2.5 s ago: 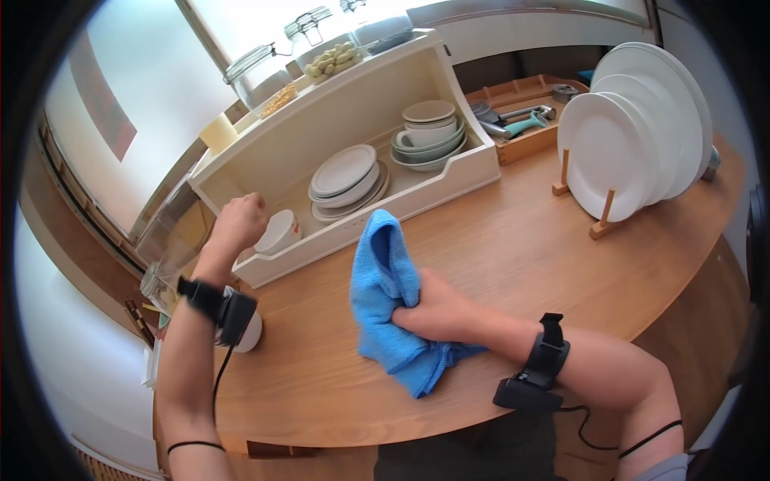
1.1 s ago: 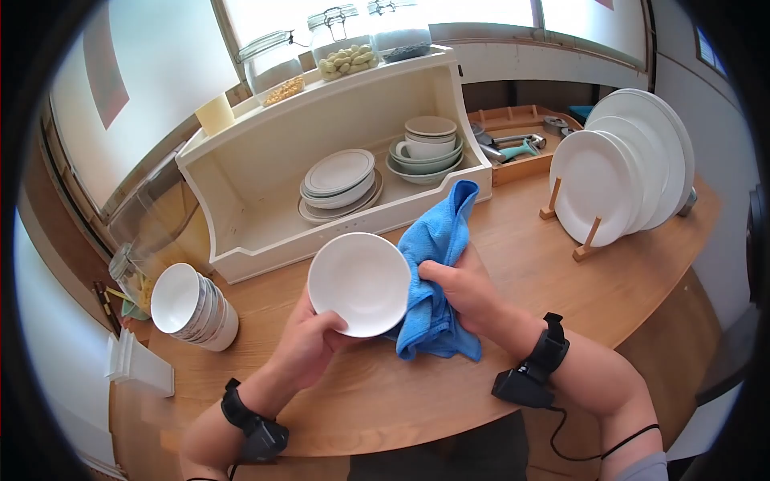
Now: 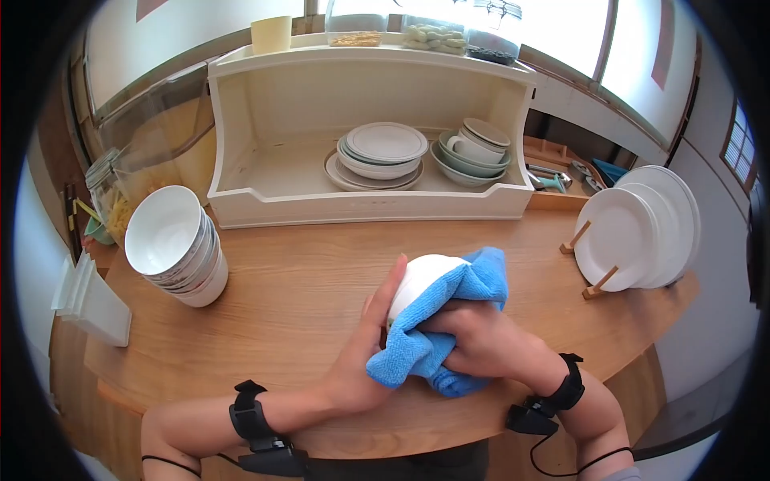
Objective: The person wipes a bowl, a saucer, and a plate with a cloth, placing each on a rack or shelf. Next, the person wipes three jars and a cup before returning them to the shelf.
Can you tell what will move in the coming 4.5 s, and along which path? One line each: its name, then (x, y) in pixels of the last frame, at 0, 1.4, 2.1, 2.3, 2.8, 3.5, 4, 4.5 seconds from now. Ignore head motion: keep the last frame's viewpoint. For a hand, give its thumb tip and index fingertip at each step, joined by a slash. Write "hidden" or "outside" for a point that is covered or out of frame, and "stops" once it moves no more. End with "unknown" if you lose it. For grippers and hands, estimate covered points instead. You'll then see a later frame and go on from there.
blue cloth: (436, 322) (445, 290) (457, 313) (461, 319) (459, 318) (446, 280) (496, 263) (510, 255)
white bowl with orange flowers: (421, 286) (379, 340) (393, 336) (378, 320) (362, 265) (400, 297) (392, 283) (397, 277)
left hand: (420, 349)/(399, 256) (382, 324)/(362, 294) (383, 305)/(380, 284) (367, 290)/(363, 267) (340, 257)/(350, 255) (418, 337)/(386, 272) (359, 296)/(371, 277) (374, 301)/(369, 259)
right hand: (432, 347)/(414, 325) (424, 333)/(411, 310) (431, 320)/(427, 304) (439, 320)/(436, 299) (459, 304)/(452, 276) (440, 324)/(426, 304) (516, 250)/(514, 253) (516, 265)/(515, 251)

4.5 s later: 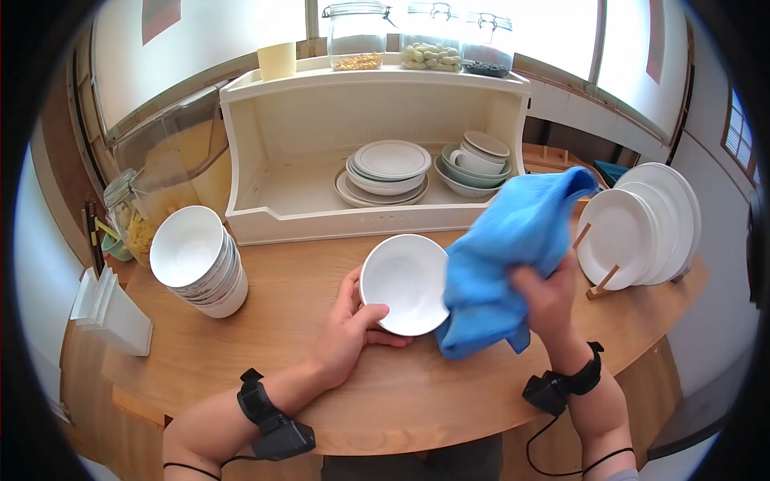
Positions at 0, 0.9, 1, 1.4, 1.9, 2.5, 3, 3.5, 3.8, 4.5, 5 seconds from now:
blue cloth: (505, 259) (418, 289) (432, 298) (489, 260) (450, 332) (425, 353) (423, 358) (427, 355) (427, 352) (422, 349) (503, 264)
white bowl with orange flowers: (405, 285) (422, 329) (424, 334) (432, 356) (357, 295) (310, 170) (281, 188) (294, 191) stops
white bowl with blue pattern: (188, 247) (188, 247) (188, 247) (188, 247) (188, 247) (188, 247) (188, 247) (188, 247) (188, 247) (182, 227) (391, 285)
left hand: (385, 307)/(379, 269) (409, 330)/(403, 284) (411, 331)/(413, 293) (415, 322)/(431, 297) (351, 270)/(358, 266) (306, 184)/(312, 184) (269, 186)/(275, 191) (289, 184)/(279, 178) (286, 171)/(274, 161) (163, 213)/(168, 209) (365, 309)/(376, 281)
right hand: (512, 268)/(509, 255) (435, 337)/(418, 323) (440, 349)/(423, 334) (505, 252)/(500, 242) (455, 298)/(446, 288) (434, 328)/(424, 325) (437, 329)/(424, 321) (431, 340)/(417, 327) (430, 343)/(417, 330) (426, 364)/(407, 324) (496, 253)/(498, 242)

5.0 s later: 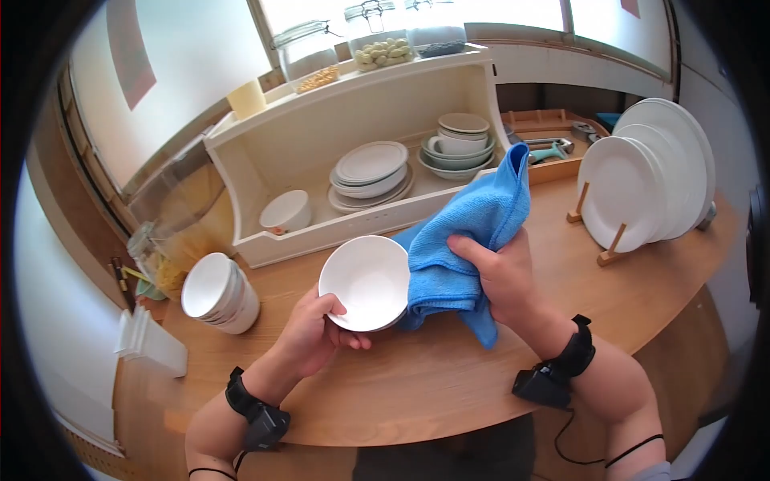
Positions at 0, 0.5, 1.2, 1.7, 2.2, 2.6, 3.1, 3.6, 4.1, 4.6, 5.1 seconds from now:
blue cloth: (463, 247) (404, 258) (386, 289) (438, 252) (421, 300) (424, 298) (432, 308) (417, 324) (420, 328) stops
white bowl with blue pattern: (366, 284) hidden hidden (415, 343) (360, 294) (388, 350) (369, 338) (285, 180) (274, 196) (271, 203) (280, 201)
left hand: (340, 309)/(355, 282) (402, 329)/(385, 275) (396, 333)/(399, 289) (383, 310)/(395, 294) (340, 277)/(346, 265) (378, 313)/(375, 300) (378, 329)/(378, 308) (264, 199)/(265, 190) (251, 196)/(254, 197) (245, 214)/(247, 211) (260, 218)/(261, 223)
right hand: (451, 237)/(456, 225) (414, 305)/(393, 282) (423, 320)/(396, 317) (440, 268)/(434, 246) (416, 301)/(407, 282) (416, 297)/(408, 288) (417, 302)/(407, 286) (407, 313)/(402, 308) (405, 313)/(399, 308) stops

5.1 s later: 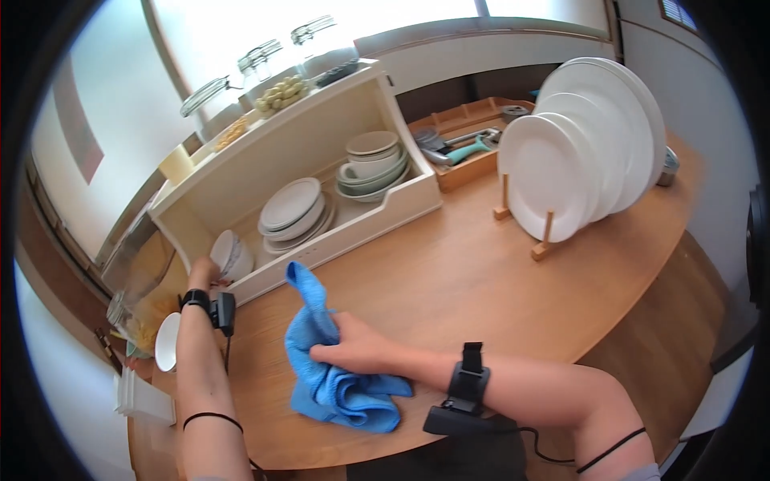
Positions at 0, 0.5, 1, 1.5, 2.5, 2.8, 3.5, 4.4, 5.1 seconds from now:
blue cloth: (334, 363) (330, 362) (330, 360) (344, 347) (236, 325) (230, 315) (235, 320) (242, 354) (250, 361)
white bowl with gray floral rim: (170, 342) (170, 342) (171, 342) (152, 318) (248, 347) (239, 345) (220, 339) (206, 361) (200, 370)
left hand: (214, 270)/(215, 275) (169, 293)/(164, 290) (164, 333)/(167, 329) (137, 303)/(141, 293) (249, 365)/(257, 320) (229, 340)/(248, 319) (209, 330)/(249, 319) (182, 355)/(243, 322) (188, 377)/(244, 335)
right hand: (312, 352)/(310, 342) (295, 358)/(318, 340) (313, 369)/(314, 340) (332, 331)/(346, 307) (244, 345)/(239, 323) (250, 353)/(228, 328) (252, 356)/(227, 338) (255, 419)/(236, 371) (260, 381)/(238, 367)

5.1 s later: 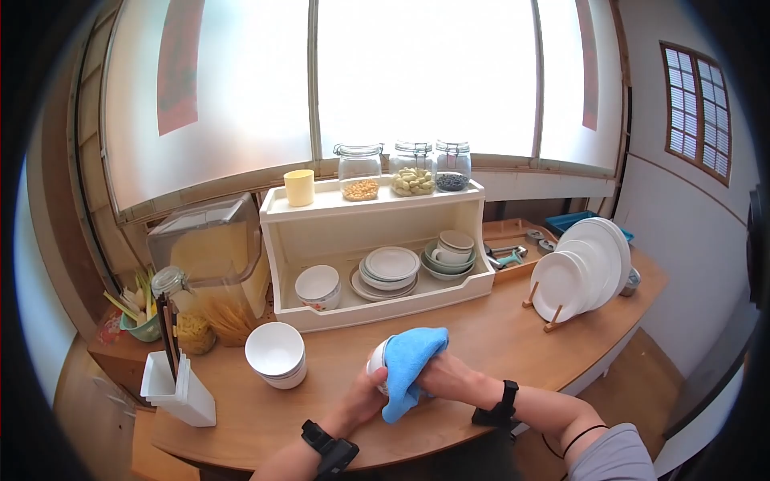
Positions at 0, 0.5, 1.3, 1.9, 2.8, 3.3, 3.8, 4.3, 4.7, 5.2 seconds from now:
blue cloth: (410, 364) (456, 320) (438, 339) (420, 370) (421, 384) (434, 358) (431, 361) (431, 365) (435, 350) (429, 355)
white bowl with gray floral rim: (380, 367) (394, 358) (385, 376) (371, 368) (375, 372) (374, 377) (375, 365) (375, 360) (358, 307) (311, 276)
left hand: (384, 370)/(406, 346) (386, 368)/(382, 339) (385, 362)/(381, 349) (368, 357)/(366, 349) (409, 349)/(418, 348) (362, 363)/(379, 358) (374, 354)/(373, 349) (370, 345)/(366, 341) (351, 298)/(345, 299) (296, 273)/(295, 277)
right hand: (413, 379)/(396, 369) (455, 326)/(452, 311) (433, 352)/(424, 342) (413, 373)/(405, 370) (422, 354)/(413, 349) (436, 351)/(429, 342) (432, 358)/(426, 345) (435, 354)/(427, 346) (441, 335)/(435, 334) (432, 341)/(429, 341)

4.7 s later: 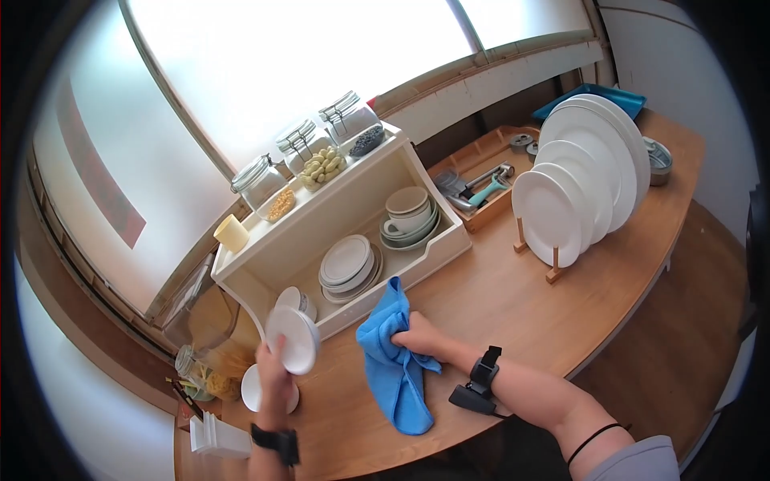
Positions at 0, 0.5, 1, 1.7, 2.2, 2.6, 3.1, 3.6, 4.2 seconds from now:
blue cloth: (392, 355) (392, 359) (391, 363) (398, 372) (392, 358) (402, 356) (398, 354) (371, 339) (361, 372)
white bowl with gray floral rim: (292, 339) (279, 305) (287, 306) stops
white ceramic bowl: (254, 388) (254, 388) (254, 388) (258, 388) (314, 354) (345, 359) (334, 364) (325, 366) (328, 373)
left hand: (282, 334)/(285, 332) (266, 308)/(269, 311) (249, 324)/(245, 333) (247, 385)/(248, 381) (303, 366)/(304, 358) (341, 377)/(359, 357) (308, 363)/(341, 349) (302, 365)/(336, 348) (333, 375)/(337, 347)
right hand: (395, 336)/(391, 335) (387, 344)/(393, 340) (379, 341)/(382, 342) (383, 352)/(379, 333) (379, 335)/(375, 320) (386, 336)/(389, 321) (385, 342)/(388, 321) (373, 346)/(369, 331) (389, 399)/(358, 389)

